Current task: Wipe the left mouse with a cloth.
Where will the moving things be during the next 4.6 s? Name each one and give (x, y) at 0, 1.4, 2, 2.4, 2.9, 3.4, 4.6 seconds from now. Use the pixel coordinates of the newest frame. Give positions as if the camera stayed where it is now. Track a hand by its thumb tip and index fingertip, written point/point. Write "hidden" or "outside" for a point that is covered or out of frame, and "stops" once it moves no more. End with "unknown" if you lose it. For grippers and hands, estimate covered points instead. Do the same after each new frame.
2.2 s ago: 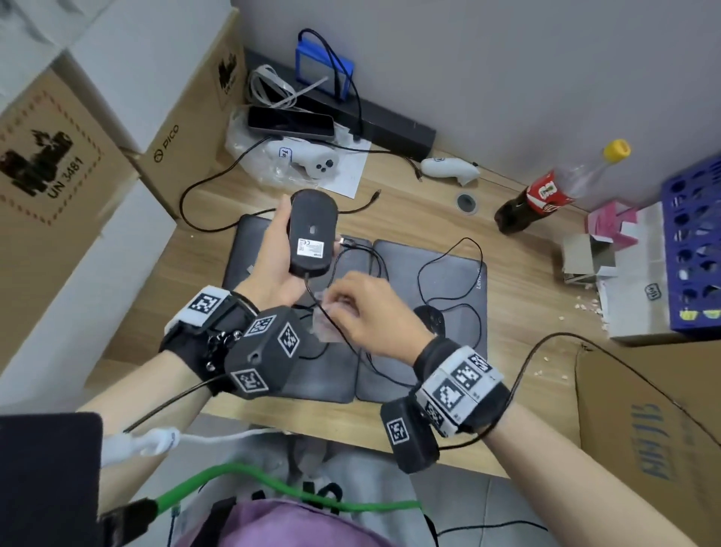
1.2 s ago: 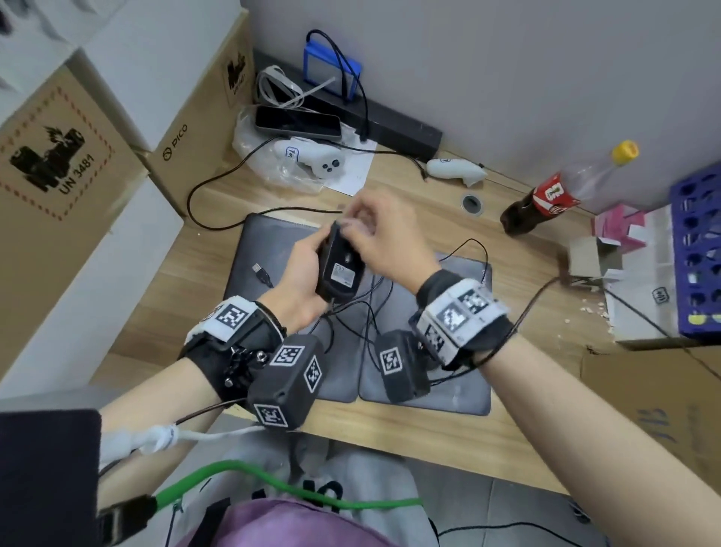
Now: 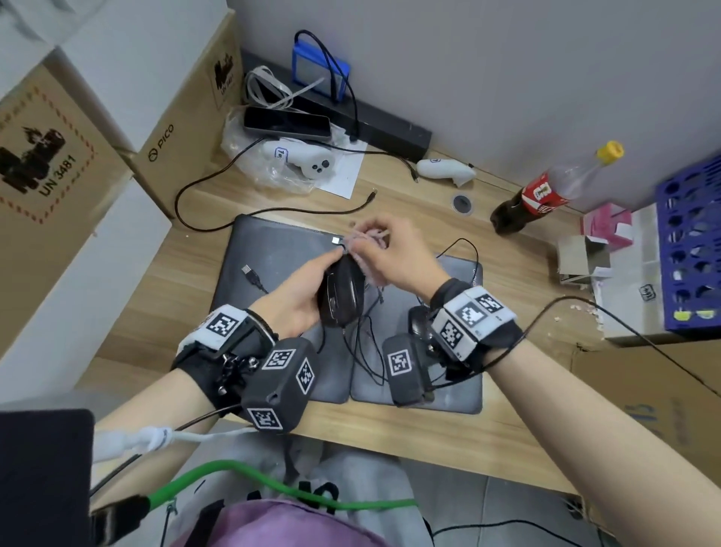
black wired mouse: (342, 291) (357, 302) (352, 307) (352, 311) (339, 320) (332, 292) (342, 303)
pink patterned cloth: (365, 248) (358, 266) (378, 266) (371, 263) (344, 294) (339, 307) (381, 273)
left hand: (346, 250)/(362, 262) (355, 257)/(376, 269) (333, 254)/(373, 284) (365, 262)/(383, 281) (336, 261)/(361, 291) (324, 257)/(351, 283) (343, 269)/(369, 287)
right hand: (352, 240)/(352, 238) (355, 269)/(350, 270) (358, 257)/(358, 264) (353, 270)/(361, 259) (324, 306)/(329, 299) (323, 319)/(321, 310) (373, 283)/(370, 269)

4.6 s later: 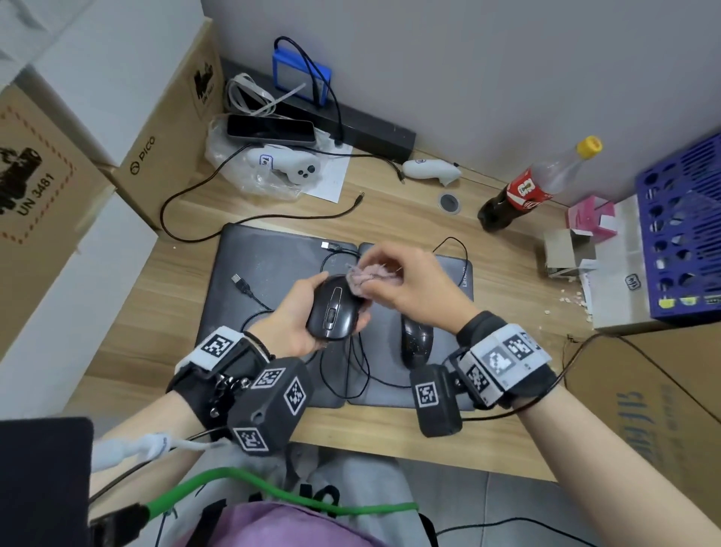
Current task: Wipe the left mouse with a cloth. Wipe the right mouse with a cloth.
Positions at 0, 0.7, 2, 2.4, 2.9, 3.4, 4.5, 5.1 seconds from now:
black wired mouse: (333, 308) (349, 298) (327, 268) (294, 273) (152, 295) (137, 291) (126, 279) (126, 279)
pink patterned cloth: (370, 277) (372, 288) (346, 303) (327, 308) (295, 325) (277, 313) (307, 286) (336, 294)
left hand: (333, 274)/(359, 291) (340, 266)/(372, 281) (307, 249)/(350, 252) (278, 239)/(319, 251) (174, 262)/(186, 278) (158, 269)/(168, 280) (195, 284)/(205, 280) (174, 264)/(183, 259)
right hand: (362, 288)/(359, 273) (367, 289)/(358, 278) (329, 308)/(354, 291) (323, 314)/(322, 327) (297, 335)/(311, 345) (274, 318)/(287, 328) (309, 294)/(316, 302) (338, 304)/(344, 312)

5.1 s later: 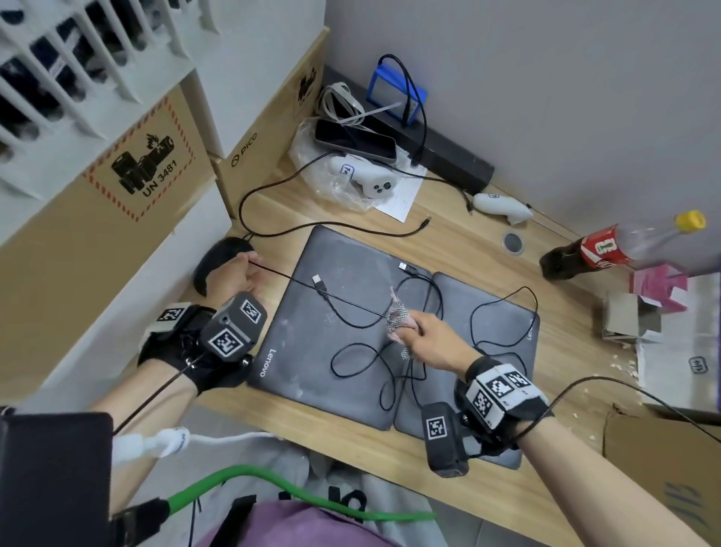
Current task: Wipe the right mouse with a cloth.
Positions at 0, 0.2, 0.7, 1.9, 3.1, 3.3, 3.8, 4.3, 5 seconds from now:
pink patterned cloth: (398, 318) (383, 304) (374, 310) (349, 299) (360, 293) (369, 301) (357, 307) (367, 300) (372, 303)
left hand: (244, 256)/(254, 253) (277, 238)/(300, 246) (261, 255)/(289, 254) (312, 260)/(330, 263) (280, 262)/(308, 267) (285, 272)/(310, 279) (250, 249)/(262, 247) (308, 257)/(329, 267) (325, 259)/(340, 267)
right hand: (397, 328)/(403, 338) (380, 313)/(389, 324) (375, 318)/(374, 327) (347, 309)/(347, 316) (360, 303)/(360, 308) (368, 308)/(368, 314) (357, 315)/(359, 319) (365, 305)/(365, 314) (373, 312)/(370, 319)

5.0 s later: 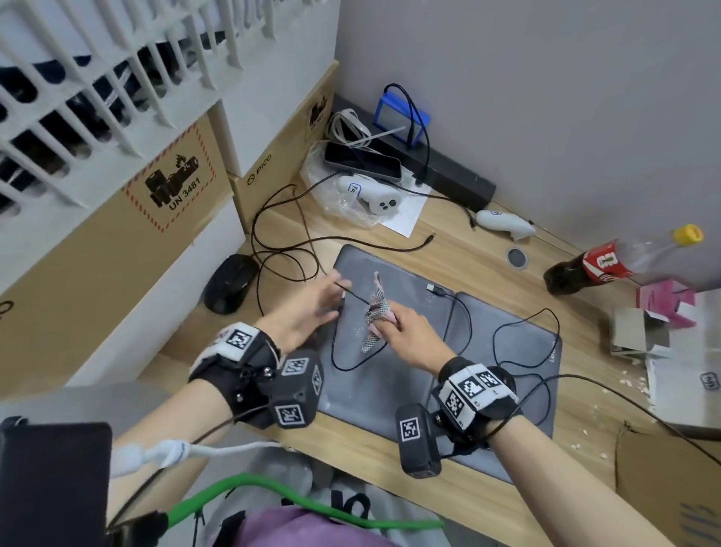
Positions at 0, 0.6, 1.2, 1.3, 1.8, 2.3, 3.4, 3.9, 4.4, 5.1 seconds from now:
pink patterned cloth: (377, 312) (390, 320) (381, 305) (370, 306) (390, 324) (345, 293) (380, 294) (387, 309) (367, 331) (379, 348)
left hand: (333, 270)/(347, 278) (273, 253)/(293, 261) (321, 286)/(327, 302) (339, 288)/(351, 315) (276, 257)/(293, 261) (339, 269)/(354, 273) (368, 276)/(370, 277) (378, 299)/(379, 295) (368, 297)/(367, 294) (366, 302)/(365, 300)
right hand: (378, 321)/(376, 328) (392, 329)/(390, 335) (381, 313)/(379, 319) (371, 314)/(367, 317) (389, 331)/(388, 337) (342, 291)/(341, 299) (371, 309)/(373, 304) (381, 316)/(383, 303) (363, 315)/(365, 327) (380, 337)/(389, 350)

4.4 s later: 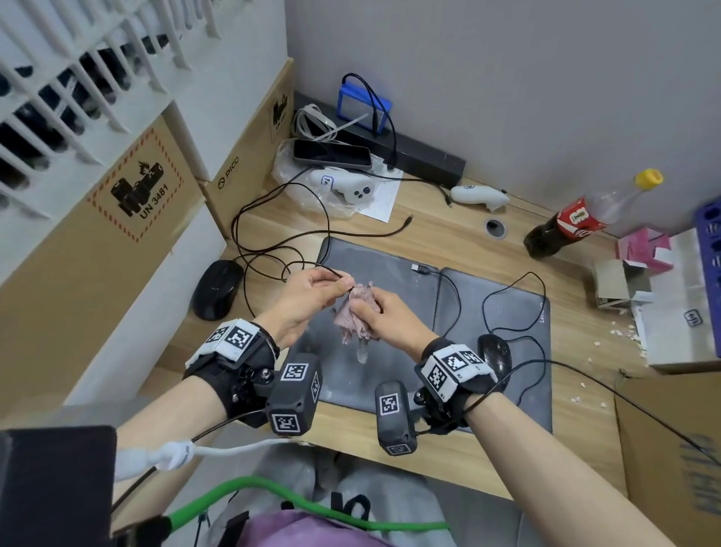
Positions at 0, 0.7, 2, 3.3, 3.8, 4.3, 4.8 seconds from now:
pink patterned cloth: (355, 315) (368, 329) (370, 339) (392, 317) (409, 320) (414, 341) (485, 375)
left hand: (351, 282)/(350, 278) (351, 286)/(349, 285) (361, 303)/(359, 304) (340, 276)/(335, 284) (285, 247)/(274, 230) (310, 275)/(316, 263) (410, 297)/(420, 296)
right hand: (349, 300)/(353, 311) (368, 318)/(378, 329) (372, 321)/(379, 338) (398, 309)/(395, 319) (411, 308)/(411, 316) (411, 328)/(410, 327) (490, 352)/(482, 363)

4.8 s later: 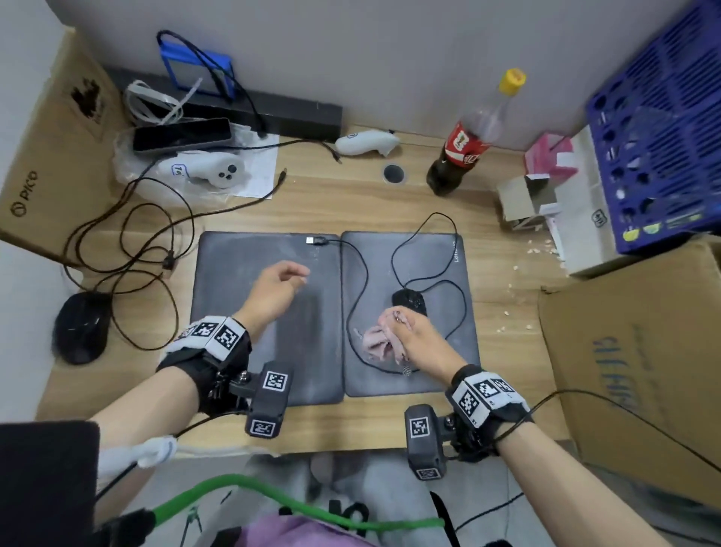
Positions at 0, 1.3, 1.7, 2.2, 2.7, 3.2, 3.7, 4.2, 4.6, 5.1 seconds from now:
pink patterned cloth: (385, 339) (457, 338) (438, 324) (396, 303) (386, 291) (411, 281) (424, 283) (430, 298) (426, 297) (383, 308)
glossy black wired mouse: (409, 305) (415, 320) (416, 314) (377, 313) (369, 309) (400, 313) (416, 297) (423, 307) (427, 311) (372, 298)
left hand: (300, 277)/(307, 273) (414, 362)/(419, 286) (421, 352)/(411, 284) (378, 350)/(378, 280) (373, 348)/(367, 265) (404, 348)/(392, 280) (424, 328)/(403, 258) (425, 338)/(412, 244) (423, 343)/(422, 239) (383, 339)/(374, 235)
right hand: (386, 315)/(380, 329) (449, 342)/(450, 330) (425, 334)/(434, 319) (387, 310)/(394, 297) (377, 294)/(384, 284) (403, 285)/(413, 278) (416, 289)/(425, 280) (416, 308)/(426, 295) (408, 308)/(414, 296) (378, 323)/(384, 308)

